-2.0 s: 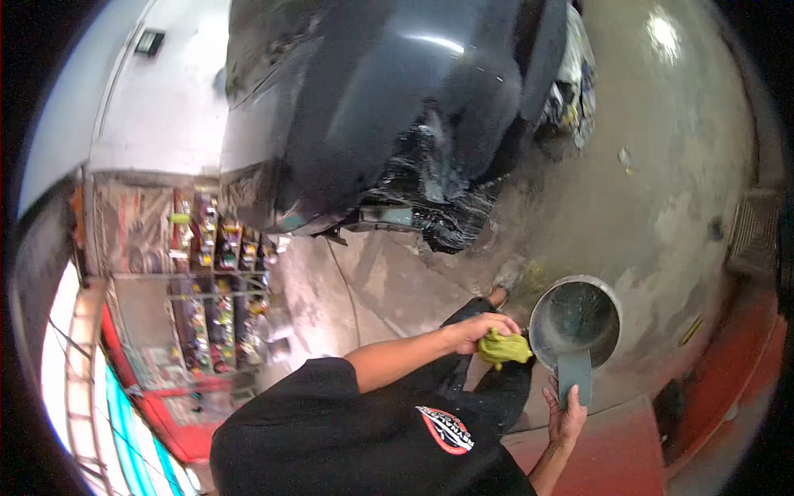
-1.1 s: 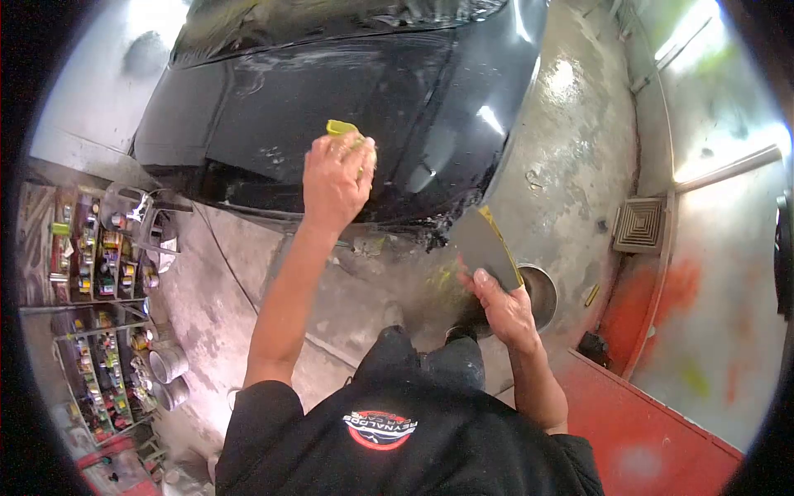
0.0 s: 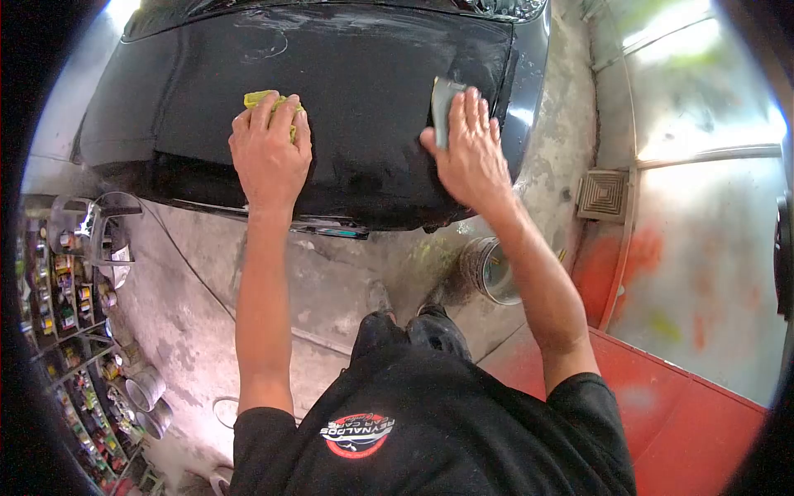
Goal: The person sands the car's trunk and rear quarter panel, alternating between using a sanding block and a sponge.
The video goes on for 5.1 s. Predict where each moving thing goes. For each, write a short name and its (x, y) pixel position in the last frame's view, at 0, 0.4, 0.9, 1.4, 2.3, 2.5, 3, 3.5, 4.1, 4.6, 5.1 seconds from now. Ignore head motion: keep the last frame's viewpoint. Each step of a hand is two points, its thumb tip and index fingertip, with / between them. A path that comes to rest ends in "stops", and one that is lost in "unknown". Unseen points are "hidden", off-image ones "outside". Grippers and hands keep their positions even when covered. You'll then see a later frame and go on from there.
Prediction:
yellow-green sponge cloth: (268, 107) (265, 106) (267, 99) (271, 98) (214, 147) (208, 152) (205, 139) (196, 158) stops
folded gray sandpaper with yellow backing: (447, 109) (466, 76) (481, 28) (481, 28) (439, 161) (436, 179) (491, 121) (509, 156) (463, 251) (444, 252) (454, 249)
left hand: (298, 116)/(293, 98) (296, 115)/(291, 96) (298, 113)/(292, 95) (298, 114)/(292, 96) (225, 134)/(213, 127) (216, 138)/(206, 134) (214, 131)/(201, 123) (468, 221)/(432, 169) (451, 283)/(421, 249) (438, 282)/(394, 256) (432, 257)/(421, 239)
right hand: (425, 133)/(466, 94) (444, 96)/(481, 67) (465, 41)/(490, 23) (471, 43)/(490, 26) (451, 192)/(439, 137) (445, 212)/(430, 156) (522, 105)/(492, 99) (545, 131)/(502, 131) (481, 225)/(439, 233) (458, 257)/(444, 251) (490, 273)/(433, 228)

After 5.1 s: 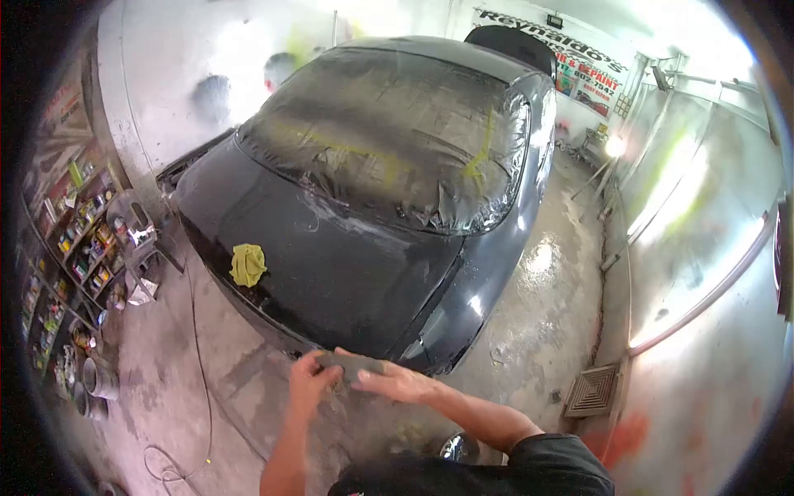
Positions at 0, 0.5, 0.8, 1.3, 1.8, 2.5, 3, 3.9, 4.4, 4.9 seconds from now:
yellow-green sponge cloth: (248, 264) (242, 251) (241, 249) (235, 240) (230, 236) (221, 233) (221, 239) (219, 244) hidden hidden
folded gray sandpaper with yellow backing: (352, 368) (358, 358) (307, 334) (351, 354) (313, 337) (305, 339) (320, 338) (255, 266) (296, 300) (318, 330)
left hand: (340, 371)/(337, 359) (271, 260)/(260, 244) (254, 260)/(254, 248) (239, 248)/(236, 234) (232, 243)/(233, 231) (226, 236)/(225, 227) (223, 238)/(222, 228) stops
right hand: (358, 378)/(345, 354) (374, 376)/(354, 344) (319, 360)/(304, 325) (365, 374)/(340, 341) (334, 361)/(308, 330) (321, 350)/(300, 326) (331, 363)/(316, 327) (263, 287)/(258, 258) (307, 323)/(294, 291) (329, 349)/(309, 316)

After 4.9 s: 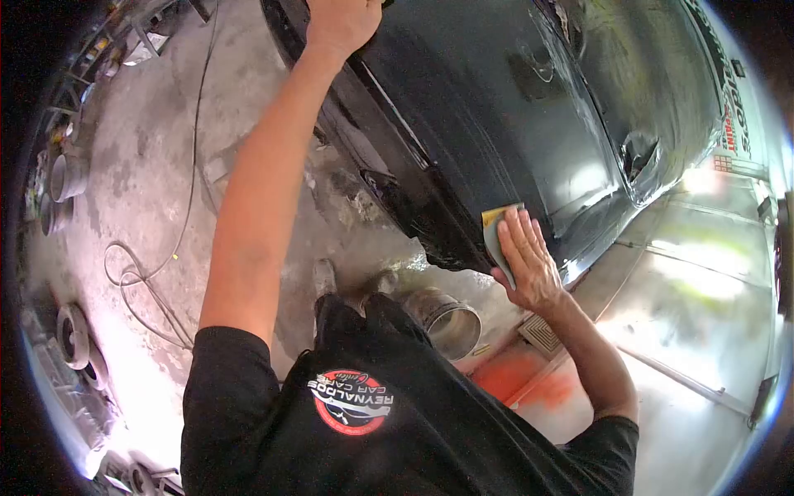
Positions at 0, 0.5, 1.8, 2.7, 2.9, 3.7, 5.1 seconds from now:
yellow-green sponge cloth: hidden hidden outside outside outside (409, 7) (425, 5)
folded gray sandpaper with yellow backing: (499, 238) (474, 209) (606, 207) (624, 204) (612, 212) (609, 211) (534, 23)
left hand: outside outside outside outside outside (416, 12)/outside (434, 15)/(431, 1)
right hand: (494, 266)/(502, 217) (479, 253)/(483, 202) (589, 211)/(611, 211) (611, 207)/(623, 207) (600, 219)/(615, 216) (600, 228)/(618, 206) (534, 42)/(539, 22)

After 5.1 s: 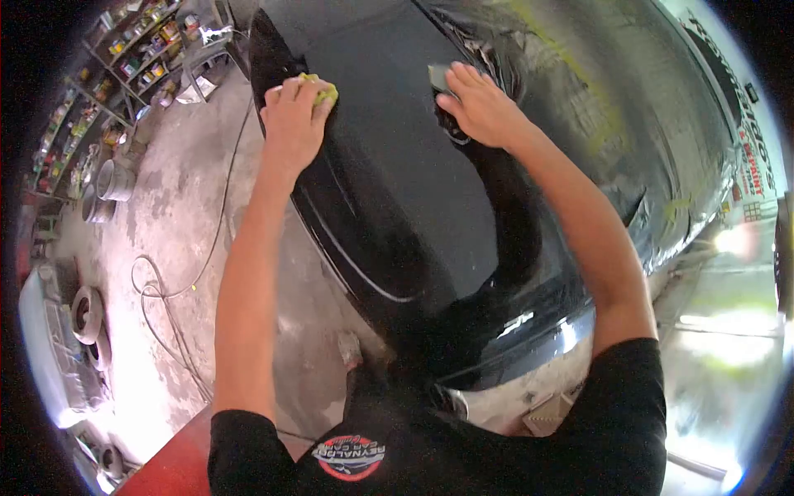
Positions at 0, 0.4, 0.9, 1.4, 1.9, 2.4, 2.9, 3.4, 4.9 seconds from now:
yellow-green sponge cloth: (318, 91) (318, 89) (324, 84) (477, 118) (327, 91) (327, 83) (328, 79) (330, 77) (335, 84)
folded gray sandpaper with yellow backing: (442, 78) (505, 173) (511, 207) (510, 184) (439, 74) (413, 45) (419, 58) (458, 107) (534, 208)
left hand: (327, 98)/(325, 85) (329, 100)/(326, 84) (337, 87)/(330, 67) (483, 86)/(465, 77) (327, 86)/(321, 77) (326, 84)/(321, 71) (330, 88)/(323, 76) (332, 85)/(327, 73) (337, 83)/(330, 71)
right hand: (442, 100)/(452, 76) (506, 199)/(511, 159) (512, 247)/(527, 205) (511, 221)/(521, 181) (447, 103)/(453, 78) (415, 62)/(423, 44) (427, 76)/(431, 55) (469, 135)/(469, 101) (532, 242)/(546, 200)

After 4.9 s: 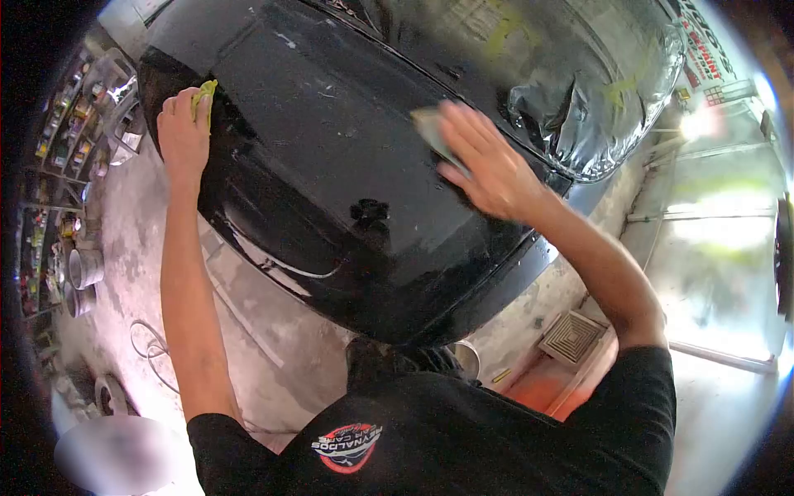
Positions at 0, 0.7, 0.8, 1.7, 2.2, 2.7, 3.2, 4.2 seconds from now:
folded gray sandpaper with yellow backing: (433, 131) (384, 91) (437, 131) (318, 48) (526, 208) (539, 203) (508, 178) (479, 221)
right hand: (444, 169)/(444, 117) (388, 125)/(391, 84) (453, 169)/(451, 120) (323, 71)/(329, 40) (530, 241)/(535, 193) (537, 231)/(541, 184) (514, 215)/(518, 163) (495, 251)/(483, 204)

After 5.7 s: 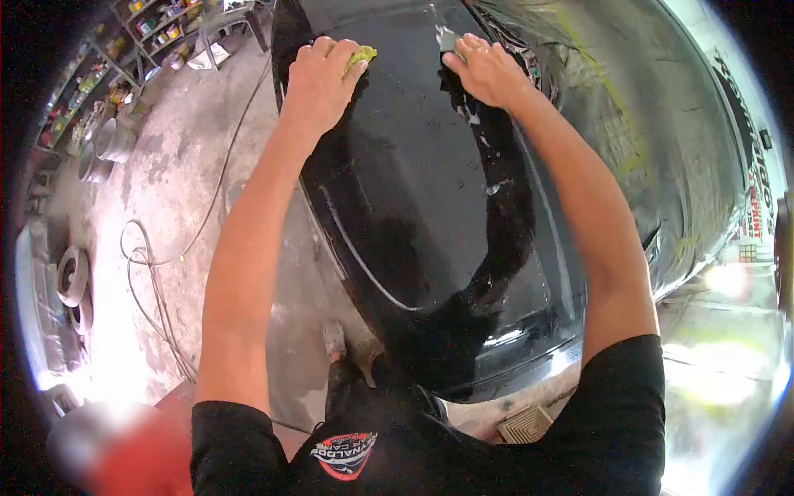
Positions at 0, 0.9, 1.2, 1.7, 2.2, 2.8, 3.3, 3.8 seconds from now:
folded gray sandpaper with yellow backing: (450, 43) (467, 65) outside outside (492, 110) (542, 288) (488, 173) (488, 121)
right hand: (451, 62)/(463, 48) (466, 85)/(480, 63) (426, 9)/(442, 4) (429, 9)/(442, 4) (497, 141)/(504, 101) (535, 306)/(547, 264) (484, 209)/(502, 159) (483, 156)/(497, 122)

